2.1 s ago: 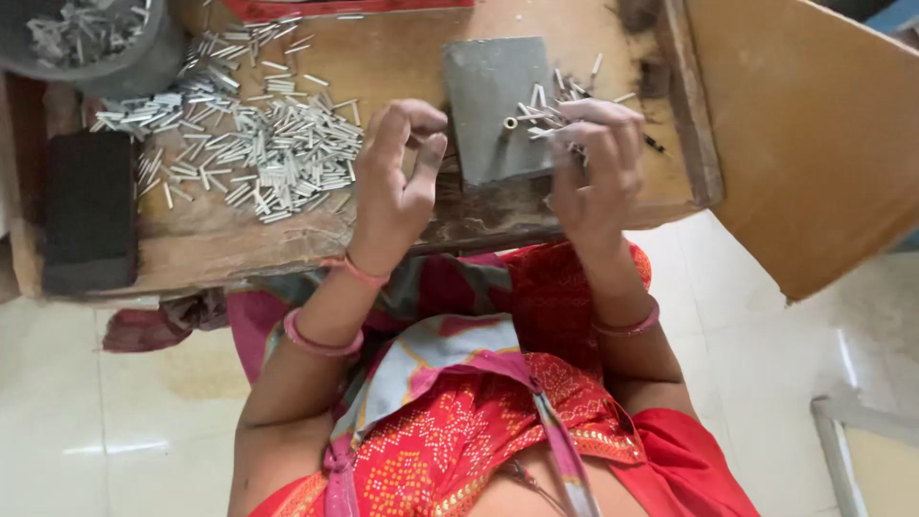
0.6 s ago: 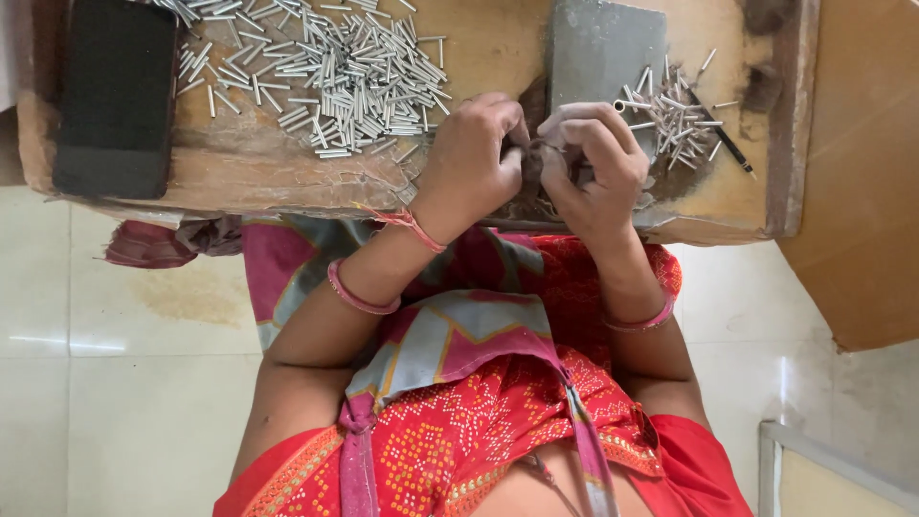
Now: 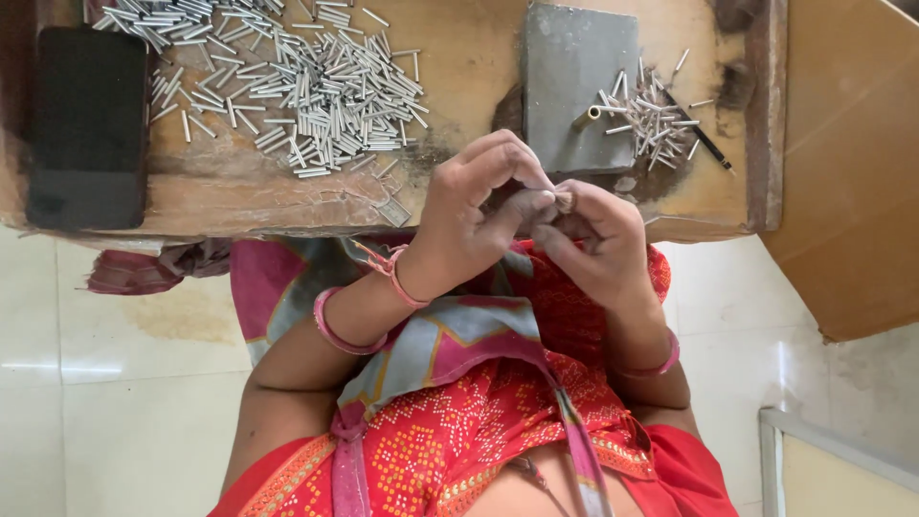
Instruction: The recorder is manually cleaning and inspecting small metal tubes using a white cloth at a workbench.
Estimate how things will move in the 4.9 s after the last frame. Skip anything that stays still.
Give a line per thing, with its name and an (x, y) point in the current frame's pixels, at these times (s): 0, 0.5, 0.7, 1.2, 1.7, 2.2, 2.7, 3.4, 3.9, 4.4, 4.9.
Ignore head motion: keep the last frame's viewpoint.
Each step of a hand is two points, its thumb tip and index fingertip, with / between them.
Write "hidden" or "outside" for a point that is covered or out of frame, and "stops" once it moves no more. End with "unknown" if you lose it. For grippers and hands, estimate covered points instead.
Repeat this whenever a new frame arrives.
small silver metal tube: hidden hidden hidden hidden hidden (569, 217) (567, 223) (575, 218) (574, 223) (591, 228) (587, 212)
left hand: (545, 196)/(541, 187) (515, 210)/(513, 198) (421, 177)/(417, 155) (531, 192)/(544, 184) (531, 223)/(541, 195) (556, 223)/(548, 213) (557, 229)/(547, 220) (565, 225)/(556, 212) (567, 225)/(555, 218) (578, 226)/(561, 226) (582, 217)/(567, 216)
right hand: (541, 238)/(539, 208) (565, 221)/(573, 218) (590, 214)/(591, 207) (563, 195)/(561, 189) (563, 205)/(558, 194) (589, 226)/(595, 217) (587, 229)/(589, 227) (590, 224)/(603, 199) (580, 226)/(591, 216) (600, 222)/(615, 222) (590, 213)/(603, 216)

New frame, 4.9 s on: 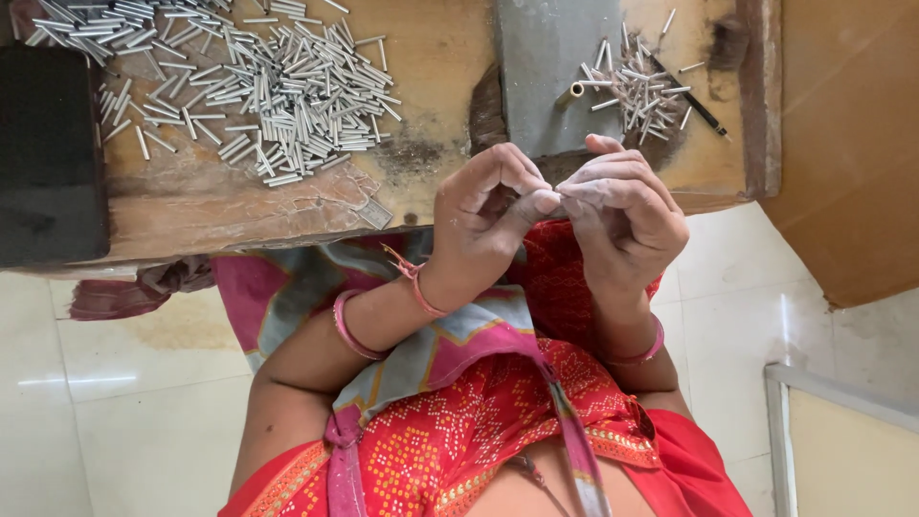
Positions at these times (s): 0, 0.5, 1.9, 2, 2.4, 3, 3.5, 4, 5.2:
small silver metal tube: (557, 192) (580, 127) hidden hidden hidden hidden hidden hidden hidden
left hand: (553, 198)/(537, 199) (526, 213)/(534, 134) (487, 125)/(487, 109) (482, 126)/(482, 113) (521, 188)/(526, 179) (503, 182)/(503, 175) (450, 153)/(445, 150) (485, 178)/(483, 168) (531, 197)/(539, 174)
right hand: (561, 193)/(573, 195) (587, 136)/(597, 136) (508, 111)/(514, 107) (522, 115)/(527, 107) (544, 197)/(540, 184) (521, 186)/(531, 182) (493, 156)/(495, 138) (521, 189)/(527, 181) (558, 179)/(551, 177)

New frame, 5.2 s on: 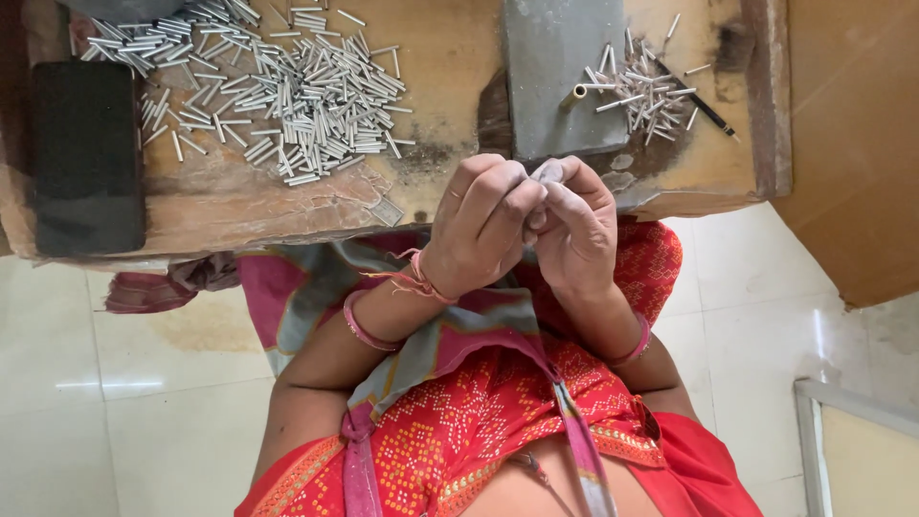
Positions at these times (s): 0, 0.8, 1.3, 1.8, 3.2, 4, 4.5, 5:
small silver metal tube: hidden (554, 210) (547, 209) (556, 204) (567, 225) (562, 236) (583, 135) hidden
left hand: (529, 202)/(535, 179) (544, 217)/(532, 210) (541, 214)/(528, 207) (551, 215)/(538, 204) (565, 231)/(544, 221) (567, 249)/(538, 238) (548, 196)/(504, 80) (456, 69)/(489, 31)
right hand: (558, 185)/(551, 182) (579, 215)/(581, 206) (569, 209)/(572, 203) (574, 211)/(574, 191) (574, 227)/(586, 228) (576, 233)/(584, 236) (592, 148)/(592, 136) (547, 136)/(550, 131)

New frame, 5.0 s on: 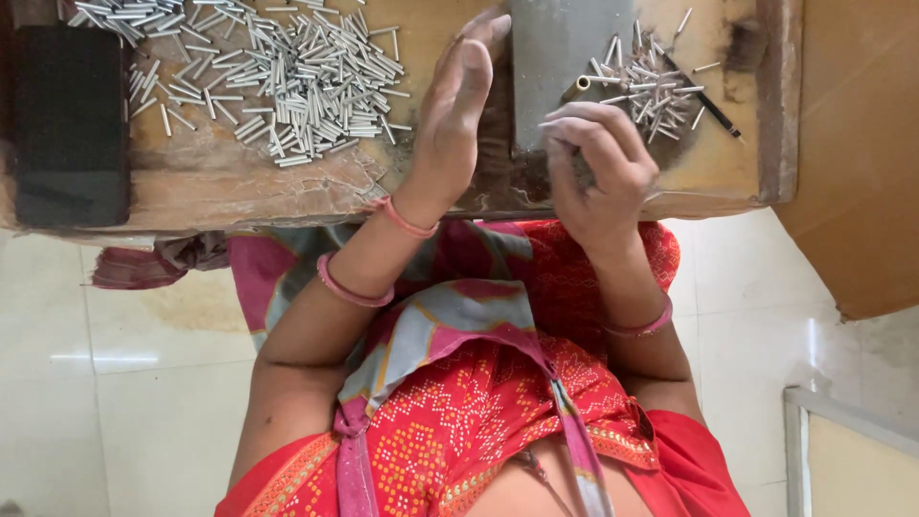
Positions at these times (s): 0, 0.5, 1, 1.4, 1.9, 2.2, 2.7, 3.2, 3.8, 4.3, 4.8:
left hand: (472, 55)/(504, 19) (480, 108)/(488, 93) (489, 125)/(484, 116) (524, 188)/(526, 177) (530, 184)/(523, 184) (438, 54)/(429, 35) (411, 98)/(425, 78) (530, 179)/(536, 165) (545, 228)/(546, 206) (545, 226)/(534, 218) (544, 220)/(533, 213)
right hand: (559, 128)/(563, 123) (508, 115)/(503, 97) (522, 117)/(526, 111) (545, 182)/(537, 175) (537, 189)/(550, 179) (561, 181)/(565, 174) (555, 179)/(561, 171) (565, 173)/(557, 171) (561, 225)/(554, 202) (582, 225)/(583, 217) (571, 221)/(573, 212)

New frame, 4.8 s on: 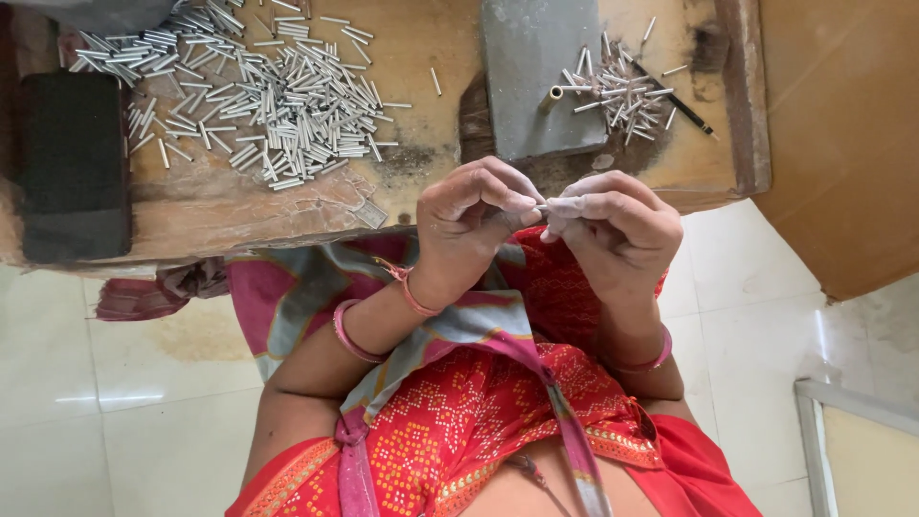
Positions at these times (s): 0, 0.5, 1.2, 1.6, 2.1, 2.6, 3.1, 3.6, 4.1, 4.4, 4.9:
small silver metal tube: (543, 208) (545, 210) (562, 217) (568, 224) (570, 232) hidden hidden hidden hidden hidden hidden
left hand: (536, 215)/(523, 208) (539, 219)/(529, 208) (552, 221)/(538, 214) (558, 221)/(542, 219) (565, 235)/(545, 226) (566, 244)/(542, 239) (567, 246)/(548, 240) (552, 227)/(540, 180) (517, 149)/(484, 69) (437, 70)/(482, 34) (461, 130)/(466, 103)
right hand: (563, 213)/(563, 204) (561, 210)/(562, 202) (570, 210)/(586, 210) (580, 216)/(594, 216) (576, 227)/(591, 231) (574, 241)/(588, 237) (575, 238)/(585, 235) (556, 214)/(560, 207) (591, 128)/(593, 120) (492, 127)/(485, 114) (491, 131)/(493, 117)

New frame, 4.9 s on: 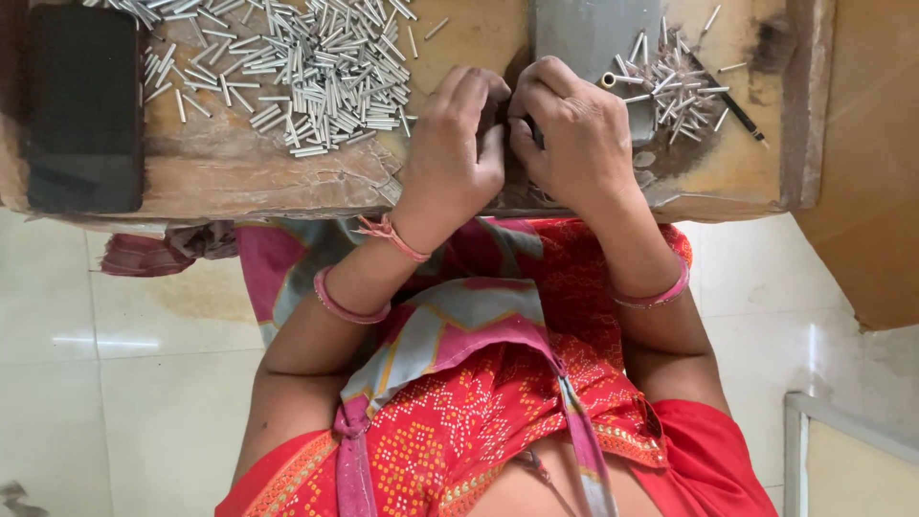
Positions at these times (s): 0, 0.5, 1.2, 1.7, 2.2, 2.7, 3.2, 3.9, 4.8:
small silver metal tube: hidden hidden hidden hidden hidden hidden (564, 206) (569, 225) (571, 229)
left hand: (490, 119)/(498, 92) (505, 146)/(508, 115) (535, 188)/(522, 193) (410, 57)/(414, 46) (523, 174)/(537, 161) (554, 216)/(564, 178) (541, 226)/(568, 214) (559, 233)/(546, 224) (563, 235)/(555, 229)
right hand: (518, 124)/(523, 110) (550, 134)/(550, 129) (544, 198)/(554, 183) (555, 195)/(560, 191) (555, 183)/(555, 183) (583, 190)/(573, 188) (589, 227)/(590, 219) (587, 230)/(587, 224) (583, 231)/(589, 218)

